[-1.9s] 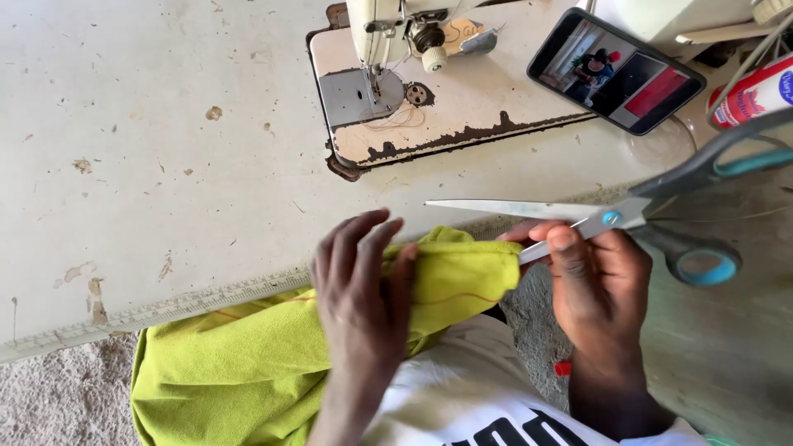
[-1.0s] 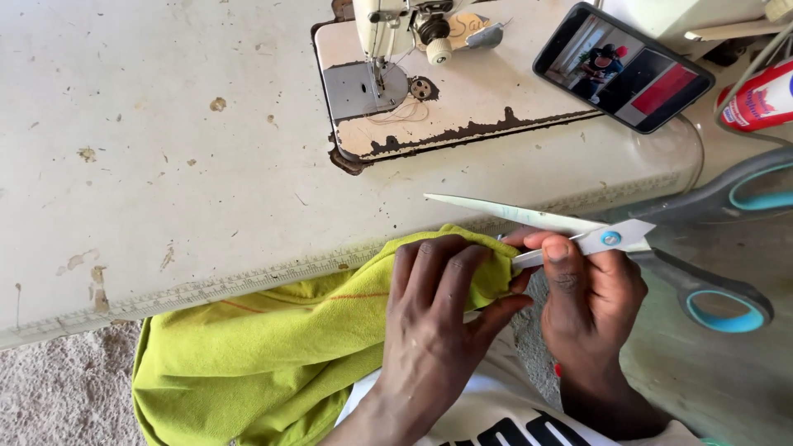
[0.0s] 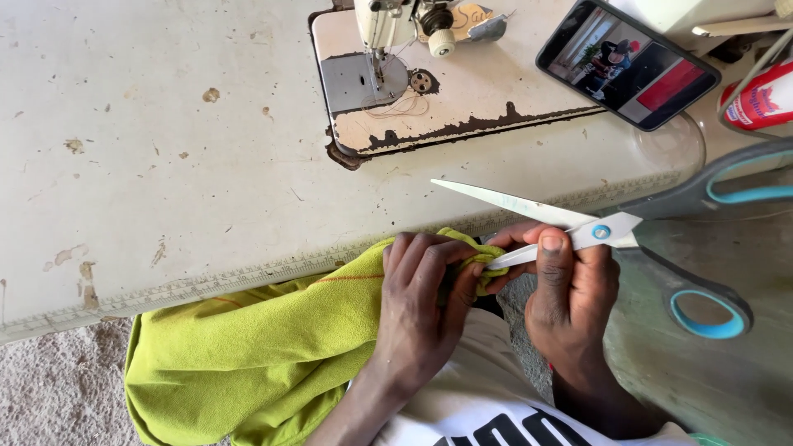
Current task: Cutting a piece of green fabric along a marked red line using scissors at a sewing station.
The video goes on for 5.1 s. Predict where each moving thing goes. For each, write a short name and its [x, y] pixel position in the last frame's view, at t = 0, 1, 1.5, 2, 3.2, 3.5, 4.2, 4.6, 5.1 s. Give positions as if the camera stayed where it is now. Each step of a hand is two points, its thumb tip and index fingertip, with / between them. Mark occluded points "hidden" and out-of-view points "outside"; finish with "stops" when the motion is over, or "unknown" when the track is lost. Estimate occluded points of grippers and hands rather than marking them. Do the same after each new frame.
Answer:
grey and blue scissors: [601, 232] [582, 254] [571, 269] [543, 247] [599, 275] [585, 249] [554, 235] [542, 228] [535, 259]
green fabric with red line: [291, 343] [296, 334] [287, 336] [282, 349] [291, 332] [297, 326] stops
left hand: [475, 266]/[471, 256] [485, 263]/[483, 253] [499, 263]/[493, 262] [495, 285]/[493, 272] [492, 266]/[491, 266] [489, 267]/[490, 270] [491, 287]/[485, 287] [460, 277]/[456, 273] [470, 290]/[460, 297]
right hand: [553, 235]/[533, 244] [525, 257]/[516, 244] [527, 255]/[516, 246] [501, 262]/[500, 239] [548, 269]/[564, 222] [553, 251]/[554, 212] [505, 266]/[518, 220] [489, 263]/[508, 213] [481, 296]/[500, 243]

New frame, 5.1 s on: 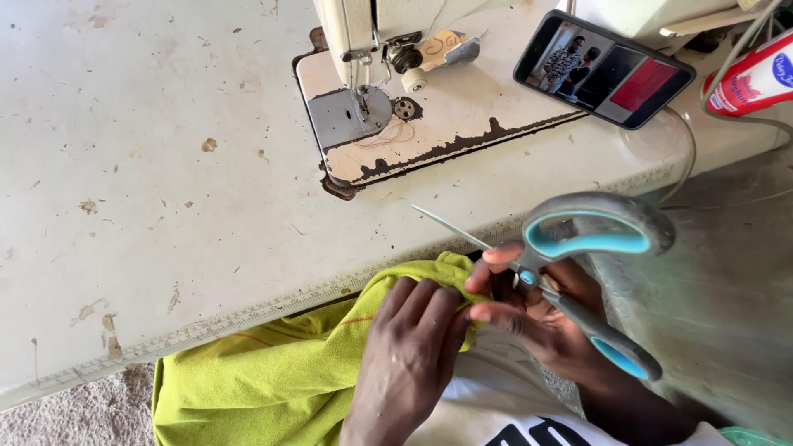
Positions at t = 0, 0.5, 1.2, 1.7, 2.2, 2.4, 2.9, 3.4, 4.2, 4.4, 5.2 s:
grey and blue scissors: [529, 276] [529, 319] [502, 275] [518, 277] [528, 245] [679, 258] [640, 327] [549, 308] [568, 310] [559, 305] [557, 325]
green fabric with red line: [304, 365] [304, 373] [272, 384] [276, 381] [284, 378] [286, 373] [287, 374] [289, 384] [291, 393] [291, 392] [286, 401]
left hand: [468, 313]/[460, 319] [479, 360]/[462, 380] [434, 311]/[430, 303] [457, 313]/[451, 301] [463, 305]/[454, 294] [468, 299]/[457, 295] [467, 293]/[456, 293] [468, 300]/[464, 303] [480, 325]/[484, 314] [482, 331]/[485, 320] [481, 350]/[491, 334]
right hand: [480, 316]/[493, 263] [489, 357]/[498, 335] [457, 302]/[473, 273] [473, 307]/[486, 280] [492, 284]/[490, 241] [662, 266]/[607, 210] [606, 332]/[606, 245] [502, 321]/[524, 232] [533, 320]/[520, 274] [527, 323]/[510, 275] [526, 340]/[502, 301]

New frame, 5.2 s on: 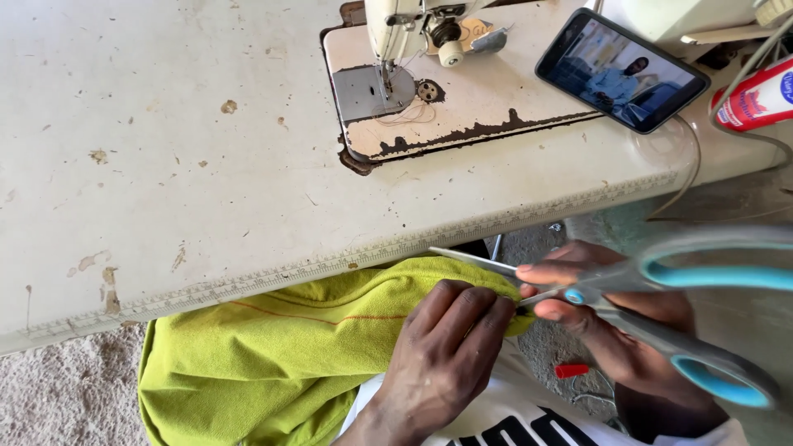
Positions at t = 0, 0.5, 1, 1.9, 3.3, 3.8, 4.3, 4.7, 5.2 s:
grey and blue scissors: [576, 296] [563, 302] [714, 275] [543, 293] [495, 312] [540, 297] [506, 256] [504, 289] [513, 355]
green fabric with red line: [304, 352] [297, 352] [299, 342] [316, 343] [300, 332] [315, 324] [290, 340] [296, 341] [311, 339]
left hand: [501, 315]/[509, 303] [497, 318]/[503, 308] [479, 295]/[481, 286] [514, 345]/[502, 347] [497, 344]/[469, 334] [496, 348]/[491, 357] [445, 318]/[450, 343] [489, 345]/[431, 374] [499, 384]/[450, 403]
right hand: [544, 310]/[523, 271] [534, 317]/[514, 281] [675, 284]/[647, 275] [519, 320]/[519, 333] [490, 360]/[504, 337] [511, 336]/[505, 309] [485, 295]/[493, 305] [475, 325]/[492, 326] [502, 411]/[516, 339]

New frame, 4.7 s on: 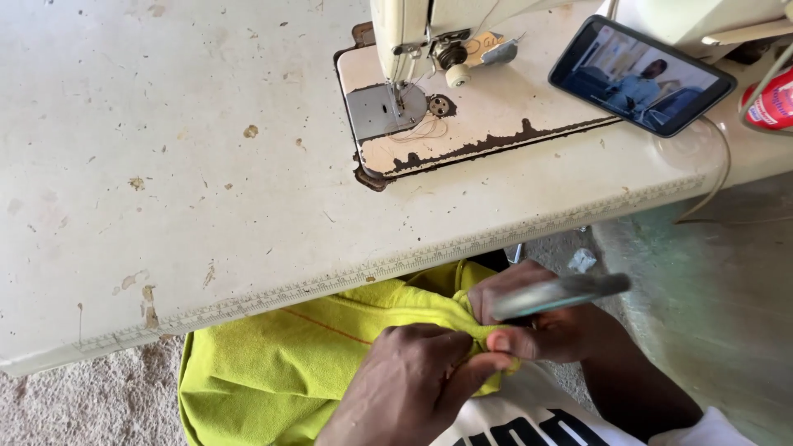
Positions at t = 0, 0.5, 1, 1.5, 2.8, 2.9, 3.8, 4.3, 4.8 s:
grey and blue scissors: [518, 304] [529, 370] [509, 300] [498, 287] [539, 283] [536, 272] [712, 329] [573, 387] [615, 385]
green fabric with red line: [316, 357] [329, 355] [315, 372] [291, 383] [308, 380] [310, 377] [318, 376] [331, 352] [331, 352]
left hand: [503, 360]/[447, 388] [512, 401]/[466, 417] [460, 362]/[463, 414] [442, 388]/[432, 412] [482, 351]/[467, 368] [473, 344]/[468, 363] [481, 342]/[468, 349] [412, 375]/[430, 338] [433, 352]/[429, 353]
right hand: [488, 340]/[507, 340] [517, 427]/[533, 352] [491, 343]/[490, 350] [474, 337]/[504, 329] [521, 318]/[515, 335] [519, 302]/[516, 323] [743, 333]/[717, 272] [548, 399]/[506, 381] [524, 391]/[541, 368]

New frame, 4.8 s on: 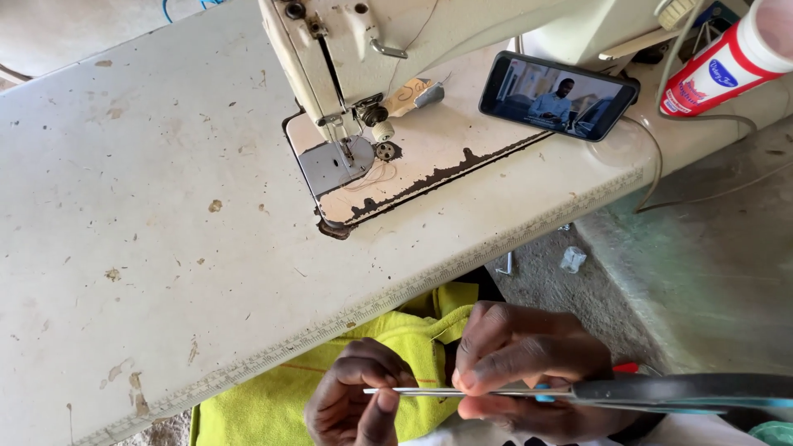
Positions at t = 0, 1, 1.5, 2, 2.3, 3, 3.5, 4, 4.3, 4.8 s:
grey and blue scissors: [543, 393] [642, 292] [620, 338] [578, 366] [533, 359] [515, 355] [519, 320] [461, 363] [472, 346] [497, 339]
green fabric with red line: [304, 390] [304, 390] [304, 390] [308, 408] [309, 409] [307, 411] [315, 408] stops
left hand: [391, 389]/[392, 389] outside [453, 360]/[408, 399] [440, 341]/[437, 364] [453, 356]/[449, 373] [474, 351]/[472, 361] [453, 356]/[444, 380] [459, 367]/[470, 382] [467, 354]/[478, 365] [483, 366]/[490, 386]
right hand: [469, 414]/[470, 390] [648, 281]/[618, 271] [557, 339]/[552, 309] [512, 356]/[509, 327] [478, 372]/[476, 323] [477, 348]/[470, 322] [481, 346]/[456, 293] [437, 371]/[408, 334] [456, 371]/[423, 320] [497, 355]/[463, 309]

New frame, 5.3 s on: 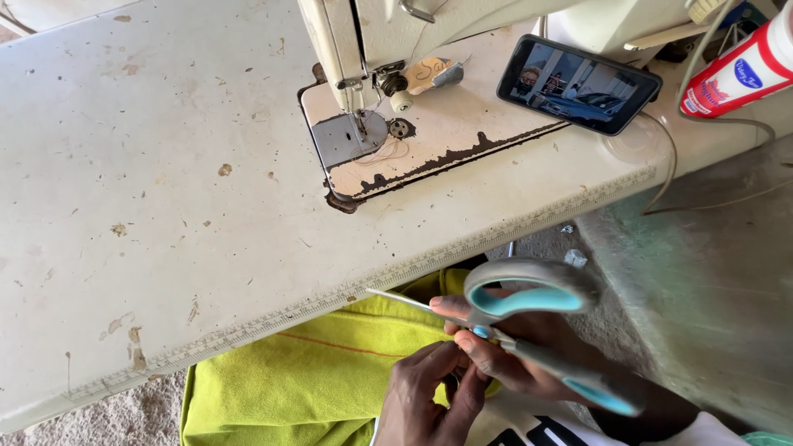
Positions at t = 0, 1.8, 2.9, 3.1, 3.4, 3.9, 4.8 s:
grey and blue scissors: [481, 331] [680, 254] [541, 256] [512, 297] [344, 272] [489, 212] [497, 255]
green fabric with red line: [322, 372] [310, 263] [246, 299] [240, 288] [206, 259] [209, 279] [215, 268]
left hand: [489, 366]/[486, 380] [168, 129]/[68, 95] [481, 302]/[474, 297] [477, 294]/[478, 284] [334, 270]/[351, 275] [409, 243]/[407, 244] [427, 283]/[424, 286]
right hand: [471, 342]/[443, 302] [654, 247]/[640, 208] [505, 264]/[506, 225] [469, 284]/[474, 238] [325, 258]/[316, 225] [467, 210]/[447, 213] [467, 272]/[453, 252]

